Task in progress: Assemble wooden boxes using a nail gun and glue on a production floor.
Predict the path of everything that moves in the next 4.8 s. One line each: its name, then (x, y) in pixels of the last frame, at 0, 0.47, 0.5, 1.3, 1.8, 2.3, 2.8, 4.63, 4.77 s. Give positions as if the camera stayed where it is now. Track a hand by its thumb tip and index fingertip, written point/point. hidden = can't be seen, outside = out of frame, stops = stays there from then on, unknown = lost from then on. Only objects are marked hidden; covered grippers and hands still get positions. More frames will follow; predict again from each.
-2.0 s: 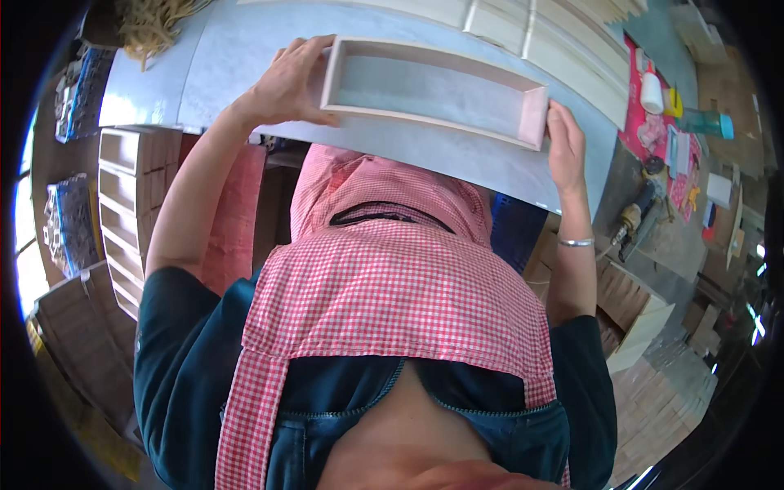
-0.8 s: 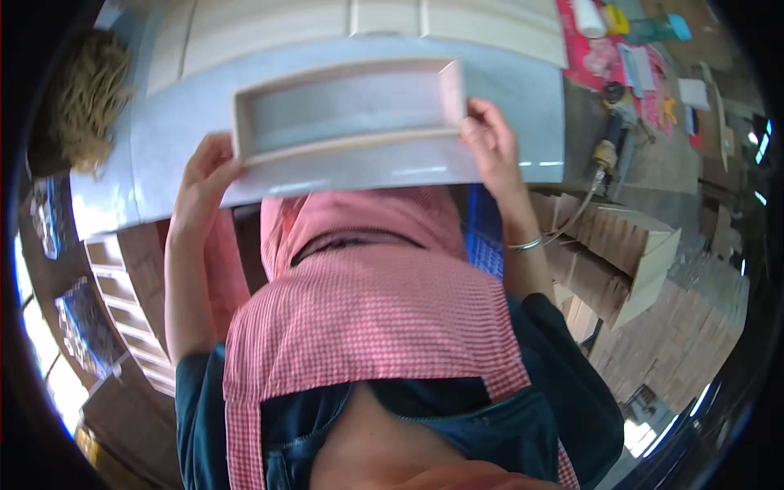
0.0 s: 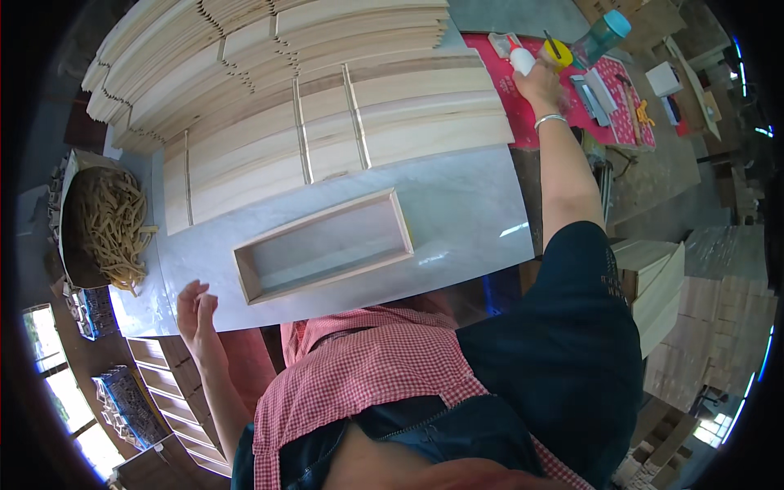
white glue bottle with red nozzle: (522, 59) (450, 141) (450, 141) (439, 155) (394, 197) (406, 215) (281, 305) (277, 251) (293, 250)
pink rag: (549, 102) (549, 102) (549, 102) (457, 103) (539, 128) stops
left hand: (208, 301)/(198, 282) (466, 164)/(455, 136) (476, 160)/(469, 137) (445, 180)/(425, 145) (428, 209)/(416, 180) (385, 275)/(381, 243) (377, 301)/(377, 289) (377, 295)/(377, 285) (377, 294)/(377, 284)
right hand: (517, 71)/(537, 67) (481, 148)/(478, 130) (468, 153)/(465, 135) (463, 96)/(466, 78) (537, 94)/(547, 91) (431, 236)/(441, 168) (304, 294)/(297, 247) (292, 246)/(291, 205) (308, 244)/(310, 203)

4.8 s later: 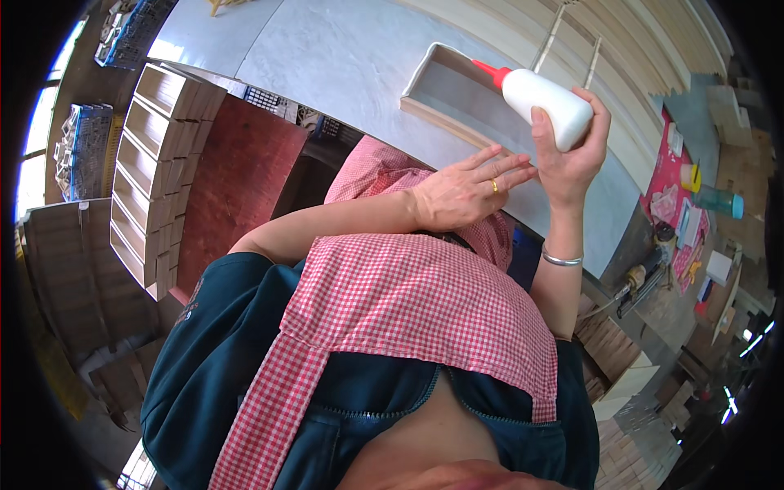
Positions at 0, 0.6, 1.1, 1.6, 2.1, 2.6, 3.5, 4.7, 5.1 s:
white glue bottle with red nozzle: (544, 105) (585, 149) (609, 180) (627, 208) (611, 253) (504, 149) (580, 217) (678, 173) (669, 181)
right hand: (534, 113)/(574, 92) (579, 152)/(616, 141) unknown

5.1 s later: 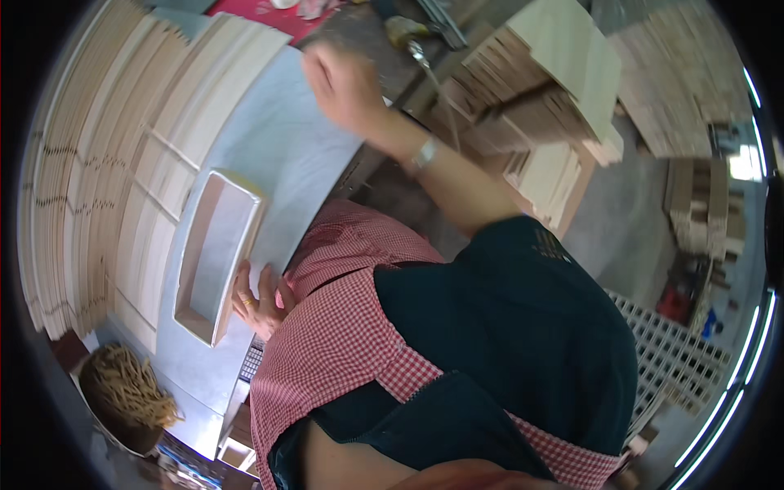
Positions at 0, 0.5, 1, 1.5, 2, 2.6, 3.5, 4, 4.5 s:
bundle of thin wooden strips: (566, 196) (566, 196) (566, 196) (567, 173) (665, 164) outside outside hidden hidden
wide wooden panel: (546, 181) (546, 181) (546, 181) (546, 181) (546, 181) (546, 181) (546, 181) (546, 181) (546, 161)
left hand: (280, 281)/(271, 269) (270, 277)/(263, 263) (265, 283)/(251, 266) (260, 283)/(244, 266) (275, 284)/(262, 267) (284, 283)/(272, 267) (291, 289)/(275, 278) (274, 274)/(260, 259) unknown
right hand: (311, 68)/(314, 72) (549, 196)/(551, 199) (543, 204)/(556, 216) (537, 200)/(542, 206) (620, 167)/(627, 179) outside outside (429, 156)/(432, 155) (522, 173)/(536, 186)

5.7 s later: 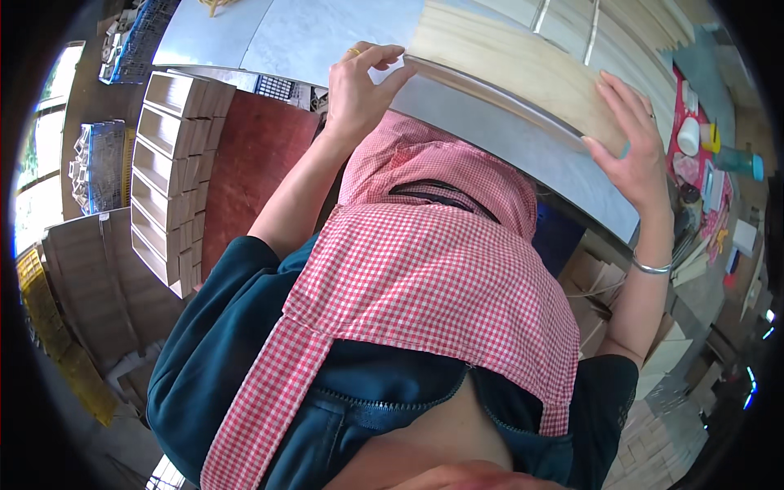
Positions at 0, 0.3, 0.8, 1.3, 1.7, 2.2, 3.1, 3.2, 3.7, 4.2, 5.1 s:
narrow wooden strip: hidden hidden hidden hidden hidden (696, 251) (762, 218) (710, 88) (559, 44) (527, 37) (527, 39)
left hand: (407, 71)/(398, 52) (406, 63)/(399, 52) (400, 62)/(395, 54) (392, 61)/(391, 53) (377, 60)/(373, 54) (339, 71)/(336, 49) outside outside outside outside (446, 0)/outside
right hand: (596, 138)/(597, 85) (585, 131)/(585, 85) (578, 126)/(578, 98) (589, 160)/(594, 152) (580, 153)/(579, 154) (680, 262)/(678, 268) (712, 230)/(717, 234) (690, 169)/(696, 164) (634, 109)/(634, 97) (607, 93)/(606, 88) (609, 91)/(607, 84)

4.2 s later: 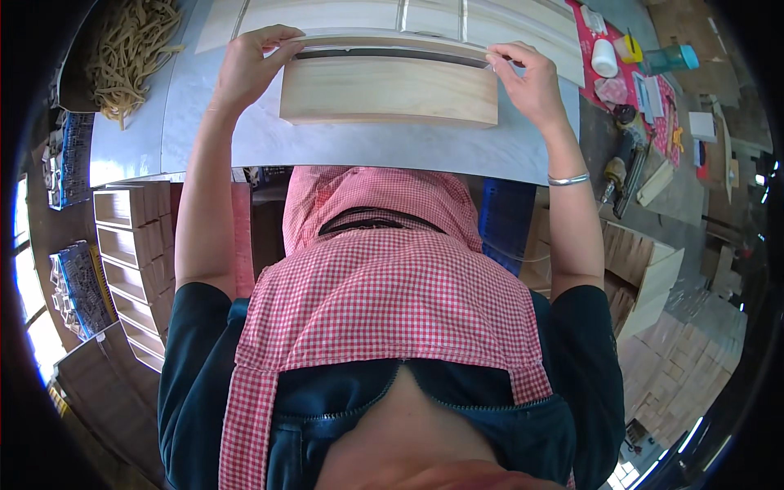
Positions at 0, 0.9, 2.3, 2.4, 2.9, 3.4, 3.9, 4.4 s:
wide wooden panel: (390, 88) (390, 88) (389, 92) (390, 91) (389, 91) (392, 87) (380, 78) (383, 72)
left hand: (296, 46)/(296, 35) (305, 42)/(303, 31) (276, 61)/(279, 62) (274, 65)/(278, 66) (276, 72)/(281, 68) (311, 74)/(289, 37) (449, 122)/(463, 83) (448, 122)/(451, 89)
right hand: (492, 58)/(491, 53) (496, 54)/(491, 48) (501, 78)/(499, 76) (498, 83)/(497, 80) (495, 88)/(496, 77) (492, 88)/(494, 82) stops

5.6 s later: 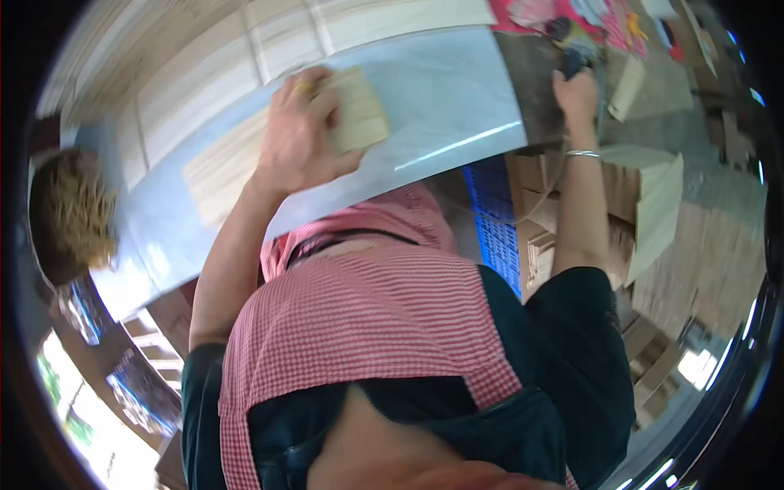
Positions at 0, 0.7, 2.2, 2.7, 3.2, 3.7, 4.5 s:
wide wooden panel: (272, 149) (287, 146) (289, 151) (290, 154) (291, 154) (287, 145) (328, 121)
narrow wooden strip: (260, 118) (269, 115) (271, 113) (274, 117) (276, 116) (269, 110) (315, 88)
yellow pneumatic nail gun: (573, 61) (470, 167) (397, 123) (380, 66) (368, 48) (418, 88) (392, 170)
left hand: (351, 146)/(326, 127) (376, 128)/(359, 84) (377, 131)/(357, 90) (370, 133)/(357, 101) (372, 135)/(363, 96) (243, 193)/(223, 160) (318, 169)/(290, 128)
right hand: (561, 71)/(581, 70) (494, 181)/(504, 161) (442, 148)/(456, 149) (441, 96)/(458, 100) (426, 80)/(451, 90) (469, 109)/(488, 115) (442, 177)/(458, 174)

